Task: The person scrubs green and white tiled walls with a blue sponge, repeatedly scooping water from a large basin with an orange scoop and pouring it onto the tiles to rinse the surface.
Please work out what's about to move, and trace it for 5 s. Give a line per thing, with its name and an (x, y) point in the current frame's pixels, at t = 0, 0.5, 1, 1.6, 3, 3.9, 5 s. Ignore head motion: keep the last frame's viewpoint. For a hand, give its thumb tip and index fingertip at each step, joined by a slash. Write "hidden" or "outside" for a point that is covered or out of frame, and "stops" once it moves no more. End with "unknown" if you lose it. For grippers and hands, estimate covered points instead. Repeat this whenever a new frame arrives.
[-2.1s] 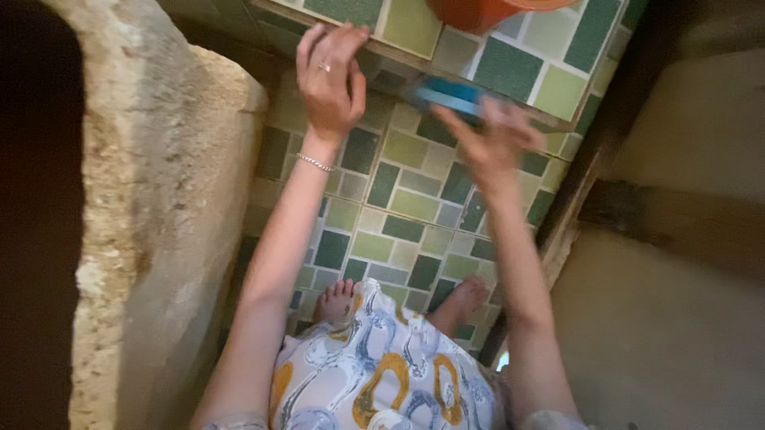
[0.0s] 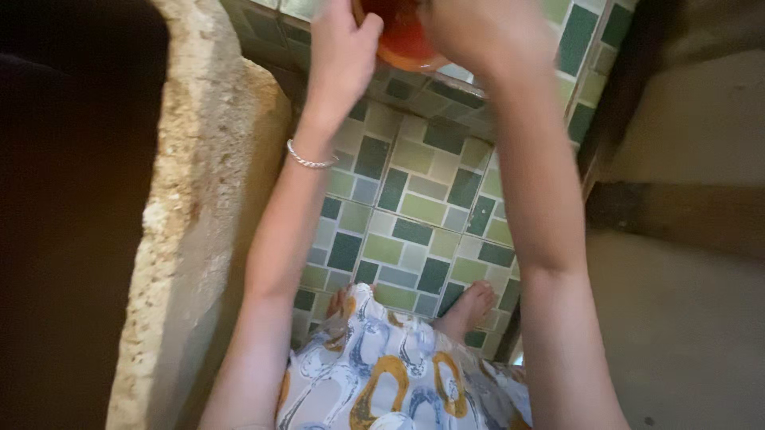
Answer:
blue scrub brush: hidden hidden (418, 84) (406, 95) (379, 71) (336, 61) (317, 38)
orange plastic water scoop: (404, 30) (381, 9) (361, 3) outside stops
left hand: (374, 9)/outside outside outside (319, 68)/(304, 47) (327, 99)/(318, 79) (327, 102)/(321, 86) (333, 102)/(330, 86)

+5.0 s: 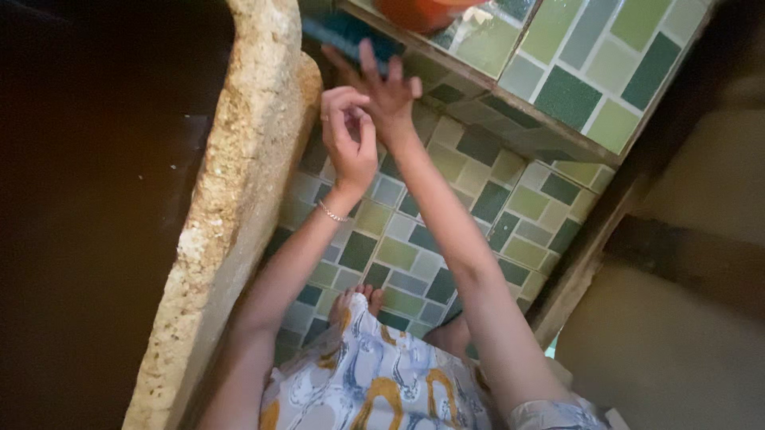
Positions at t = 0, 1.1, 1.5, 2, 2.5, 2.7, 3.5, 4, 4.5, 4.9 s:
blue scrub brush: (351, 39) (382, 41) (388, 51) (389, 65) (393, 75) (417, 63) (375, 66) (411, 81) (444, 99) (389, 78)
left hand: (363, 112)/(363, 97) (356, 106)/(356, 90) (362, 102)/(360, 87) (365, 102)/(362, 84) (366, 103)/(364, 86) (365, 103)/(363, 86) (378, 103)/(372, 83) (385, 101)/(376, 78) stops
right hand: (349, 75)/(336, 47) (392, 69)/(368, 47) (395, 77)/(373, 56) (392, 89)/(373, 63) (394, 100)/(375, 79) (426, 84)/(402, 64) (375, 97)/(364, 65) (414, 114)/(407, 86) (449, 130)/(439, 103) (405, 122)/(398, 91)

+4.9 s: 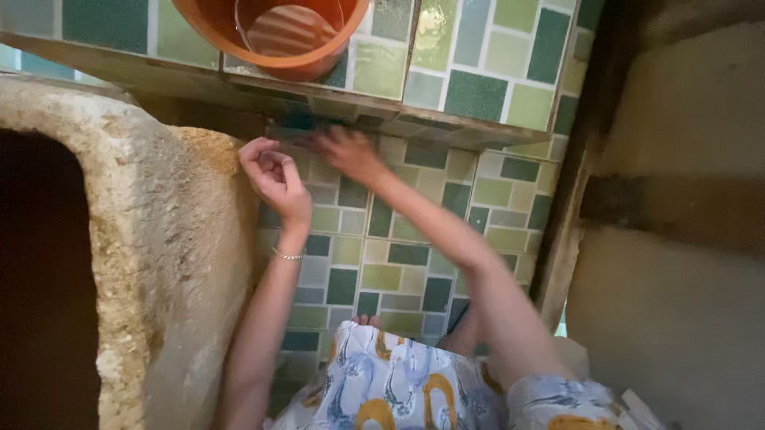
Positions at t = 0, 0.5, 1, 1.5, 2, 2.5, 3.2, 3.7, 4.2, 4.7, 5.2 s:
blue scrub brush: (304, 128) (302, 118) (408, 131) (394, 135) (410, 138) (422, 137) (416, 138) (437, 135) (439, 137) (432, 145) (439, 146)
left hand: (285, 157)/(269, 142) (308, 152)/(294, 137) (322, 149)/(307, 135) (311, 155)/(299, 140) (323, 153)/(311, 137) (332, 151)/(321, 136) (341, 149)/(333, 135) (340, 149)/(332, 132) (347, 149)/(339, 133) (338, 150)/(327, 133) (345, 148)/(335, 130)
right hand: (333, 161)/(315, 137) (327, 149)/(311, 126) (407, 146)/(394, 139) (403, 152)/(384, 145) (419, 157)/(398, 149) (415, 151)/(411, 147) (409, 158)/(405, 151) (441, 152)/(431, 148) (440, 155)/(433, 151) (441, 160)/(426, 155) (448, 162)/(429, 154)

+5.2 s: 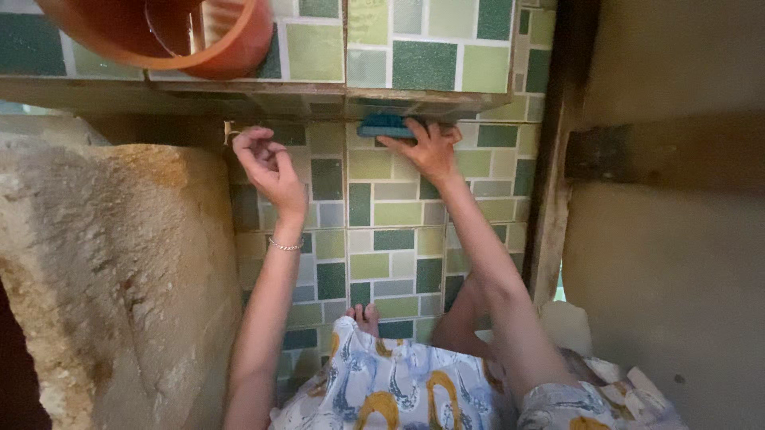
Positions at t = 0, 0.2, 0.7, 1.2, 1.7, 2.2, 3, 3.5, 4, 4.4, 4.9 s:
blue scrub brush: (391, 128) (397, 120) (400, 120) (399, 124) (412, 130) (416, 127) (448, 126) (448, 129) (450, 123) (458, 122) (451, 130)
left hand: (279, 149)/(261, 131) (282, 149)/(265, 131) (285, 149)/(269, 132) (282, 149)/(266, 133) (280, 148)/(265, 134) (287, 144)/(271, 128) (297, 143)/(284, 128) (310, 144)/(298, 129) (310, 136)/(298, 119) stops
right hand: (404, 143)/(381, 139) (406, 135)/(393, 136) (401, 136)/(392, 131) (409, 142)/(391, 138) (419, 145)/(403, 138) (428, 145)/(403, 140) (451, 136)/(434, 139) (450, 143)/(435, 137) (443, 135)/(446, 144) (462, 134)/(456, 139) (458, 151)/(449, 147)

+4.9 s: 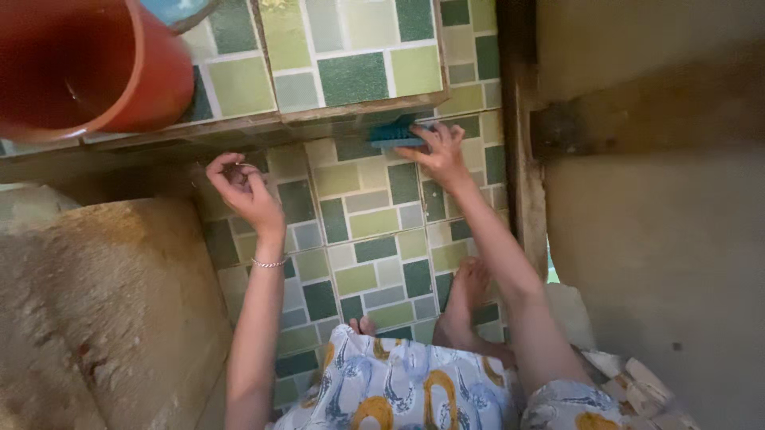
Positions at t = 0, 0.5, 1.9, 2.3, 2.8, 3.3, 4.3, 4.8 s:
blue scrub brush: (400, 135) (410, 133) (420, 122) (365, 132) (416, 126) (431, 126) (318, 136) (465, 64)
left hand: (250, 171)/(232, 158) (252, 170)/(236, 157) (258, 171)/(240, 155) (255, 169)/(239, 158) (251, 170)/(234, 159) (239, 176)/(221, 165) (245, 175)/(226, 163) (144, 157)/(110, 149)
right hand: (412, 154)/(402, 153) (412, 132)/(427, 128) (403, 127)/(452, 110) (364, 131)/(388, 126) (422, 123)/(440, 124) (447, 120)/(455, 123) (325, 144)/(353, 135) (467, 60)/(526, 23)

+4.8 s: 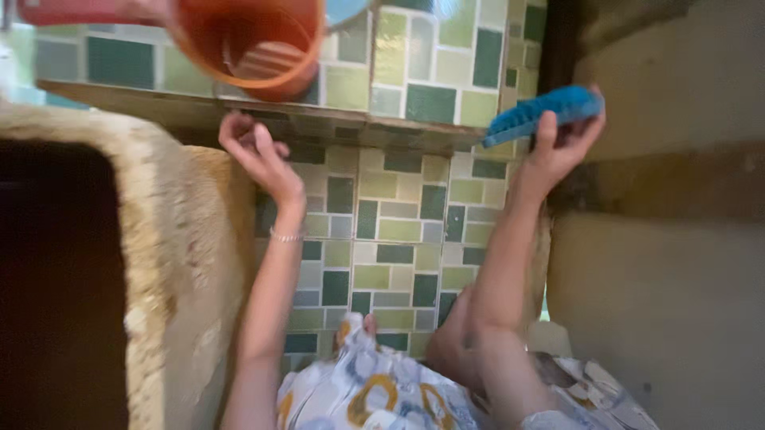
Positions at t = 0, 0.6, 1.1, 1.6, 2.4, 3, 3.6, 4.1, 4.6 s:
blue scrub brush: (540, 115) (355, 36) (387, 76) (352, 166) (239, 198) (254, 170) (58, 238) (398, 182) (641, 142)
orange plastic water scoop: (251, 36) (251, 59) (295, 122) (282, 139) (82, 281) (140, 258) (80, 272) (365, 200) (567, 150)
left hand: (260, 127)/(234, 114) (251, 104)/(209, 56) (251, 136)/(208, 68) (224, 151)/(183, 75) (82, 275)/outside (121, 266)/(30, 243) (20, 283)/(28, 244) unknown
right hand: (545, 111)/(596, 94) (342, 33)/outside (388, 35)/(381, 39) (348, 108)/(307, 109) (205, 182)/(175, 140) (234, 153)/(197, 109) (86, 278)/(47, 210) unknown

